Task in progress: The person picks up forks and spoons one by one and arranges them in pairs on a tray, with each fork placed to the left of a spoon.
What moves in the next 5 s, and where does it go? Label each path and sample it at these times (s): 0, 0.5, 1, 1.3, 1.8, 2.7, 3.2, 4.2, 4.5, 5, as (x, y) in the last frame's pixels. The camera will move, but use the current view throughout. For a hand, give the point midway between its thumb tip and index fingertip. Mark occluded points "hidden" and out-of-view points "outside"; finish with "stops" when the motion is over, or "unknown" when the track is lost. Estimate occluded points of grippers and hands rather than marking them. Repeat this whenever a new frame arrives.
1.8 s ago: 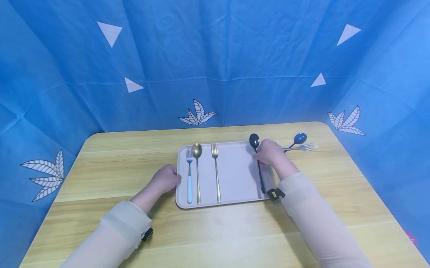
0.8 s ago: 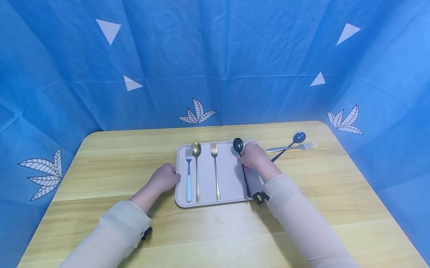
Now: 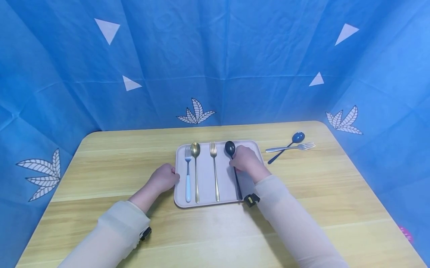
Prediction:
black spoon: (235, 170) (230, 170) (227, 170) stops
right hand: (231, 165) (226, 164) (223, 163) (223, 163) (222, 163) (222, 163) (222, 164) (239, 159) (248, 157) (258, 154)

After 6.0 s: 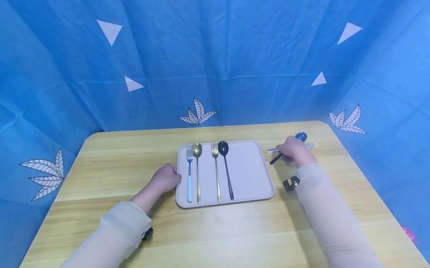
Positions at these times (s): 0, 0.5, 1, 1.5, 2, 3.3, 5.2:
silver fork: (292, 148) (292, 148) (293, 148) (294, 149) (295, 150) (300, 156) (300, 157)
blue spoon: (288, 148) (288, 148) (288, 148) (288, 148) (290, 150) (295, 155) (298, 156)
right hand: (278, 152) (283, 151) (286, 149) (288, 151) (288, 152) (293, 159) (298, 155)

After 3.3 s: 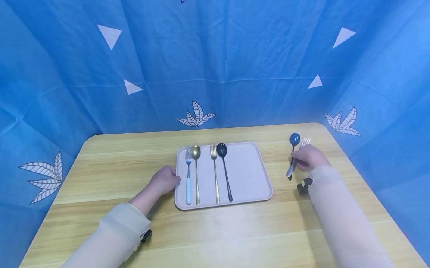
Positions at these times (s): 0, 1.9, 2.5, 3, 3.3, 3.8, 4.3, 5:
silver fork: (298, 157) (297, 159) (298, 159) (298, 159) (297, 159) (294, 157) (289, 157) (281, 158)

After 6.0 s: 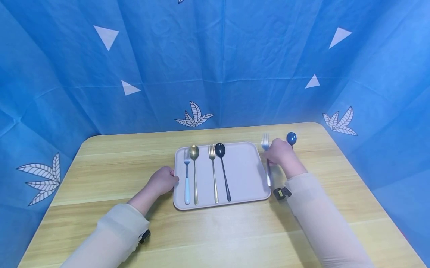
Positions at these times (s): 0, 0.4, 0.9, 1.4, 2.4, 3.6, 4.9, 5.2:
silver fork: (267, 160) (262, 162) (257, 165) (253, 167) (247, 170) (244, 170) stops
right hand: (264, 157) (260, 158) (255, 160) (250, 162) (244, 163) (241, 168) stops

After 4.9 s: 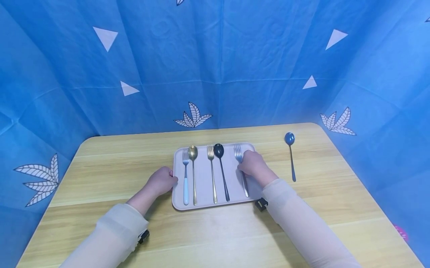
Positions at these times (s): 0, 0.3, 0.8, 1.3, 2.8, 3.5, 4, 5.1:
right hand: (239, 168) (240, 167) (246, 162) (260, 157) (284, 151) (287, 151) (289, 152) (289, 155)

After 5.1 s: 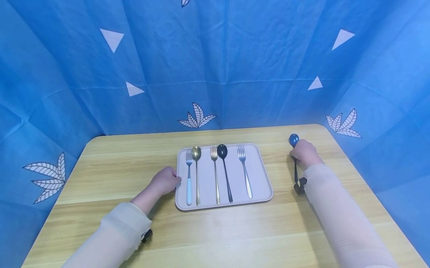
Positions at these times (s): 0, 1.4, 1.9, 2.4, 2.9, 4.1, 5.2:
blue spoon: (295, 160) (292, 163) (290, 165) (287, 164) (283, 164) (276, 162) (266, 167)
right hand: (293, 156) (289, 159) (287, 160) (284, 160) (281, 158) (273, 157) (263, 161)

